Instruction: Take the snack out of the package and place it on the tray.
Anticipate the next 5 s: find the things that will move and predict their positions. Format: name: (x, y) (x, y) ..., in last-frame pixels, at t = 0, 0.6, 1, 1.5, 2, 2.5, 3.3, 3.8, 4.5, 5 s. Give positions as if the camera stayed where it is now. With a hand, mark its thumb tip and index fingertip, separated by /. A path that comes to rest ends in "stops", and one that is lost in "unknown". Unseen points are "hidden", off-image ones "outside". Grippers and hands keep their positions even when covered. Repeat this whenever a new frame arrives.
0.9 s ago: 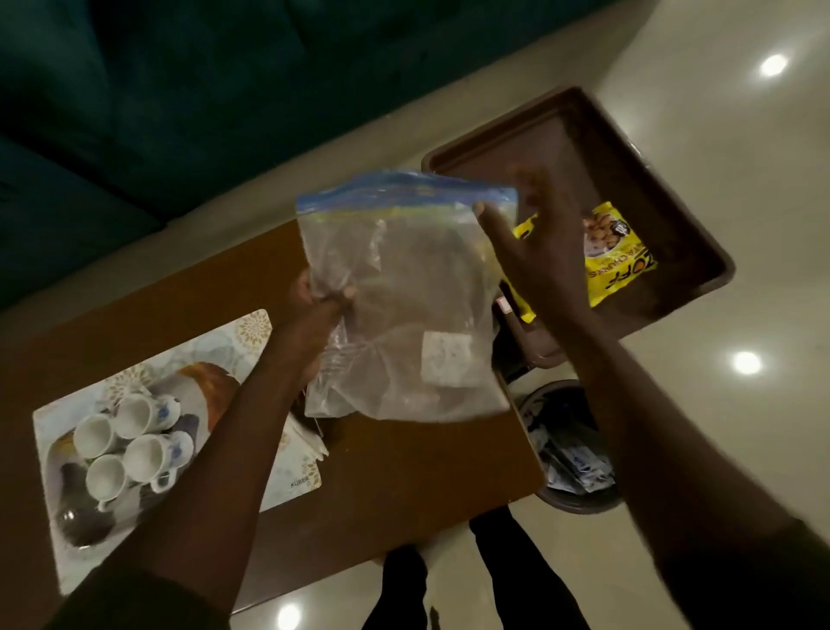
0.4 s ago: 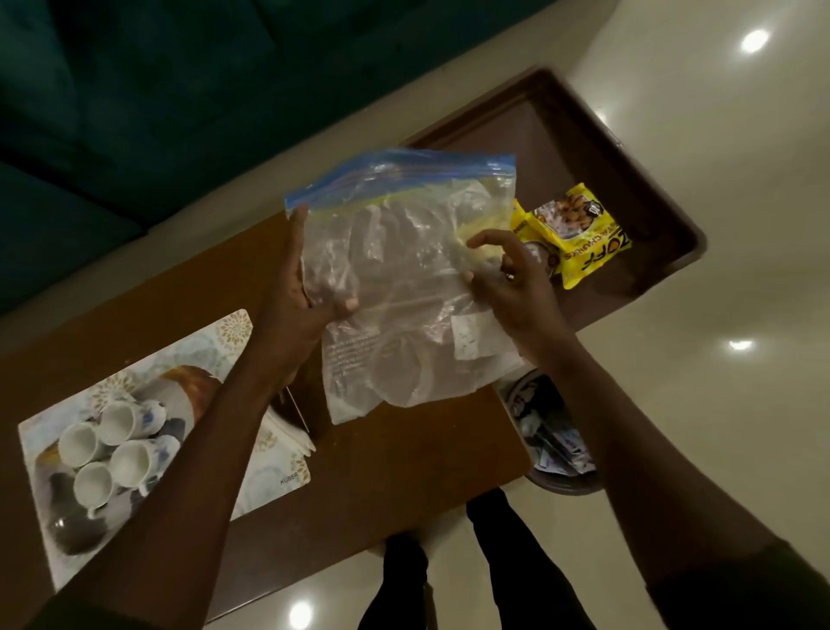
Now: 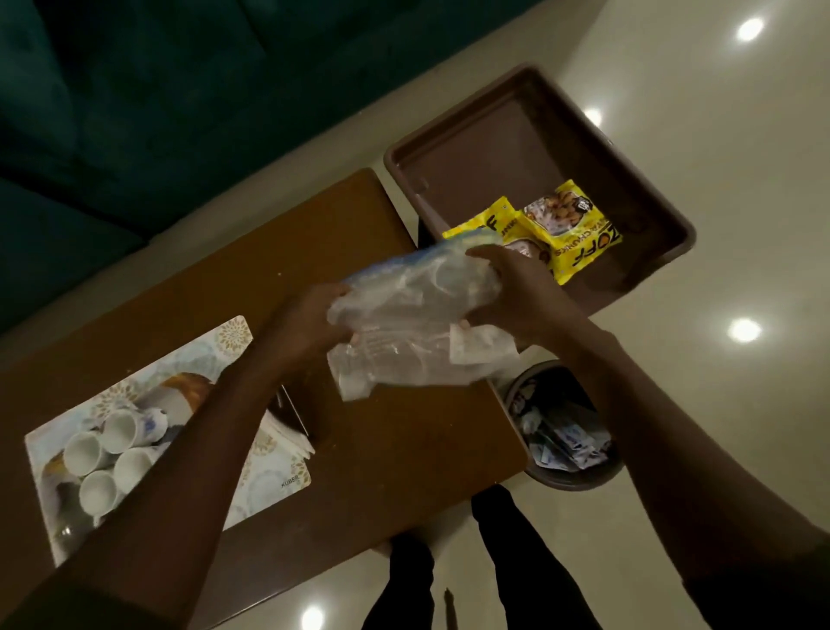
clear zip bag with blue seal: (418, 318) (464, 327) (532, 354) (566, 411) (552, 416) (552, 416) (552, 416) (552, 416) (552, 416) hidden
yellow Zoff soya chunks packet: (499, 236) (499, 236) (499, 236) (499, 236) (499, 236) (499, 247) (501, 241) (480, 230) (285, 237) (19, 412)
yellow Zoff soya chunks packet: (568, 230) (568, 230) (568, 230) (568, 230) (568, 230) (563, 228) (566, 235) (562, 238) (409, 167) (166, 318)
left hand: (358, 334)/(351, 288) (467, 300)/(477, 308) (532, 350)/(551, 346) (588, 401)/(596, 394) (516, 295)/(521, 291) (503, 245)/(483, 247) (495, 246)/(474, 224) (479, 231)/(457, 206) (269, 253)/(250, 231) outside
right hand: (462, 317)/(469, 262) (482, 312)/(479, 294) (540, 349)/(564, 323) (571, 410)/(605, 396) (639, 276)/(649, 261) (598, 213)/(601, 197) (571, 204)/(559, 189) (559, 222)/(609, 241) (397, 192)/(423, 163) (160, 344)/(153, 289)

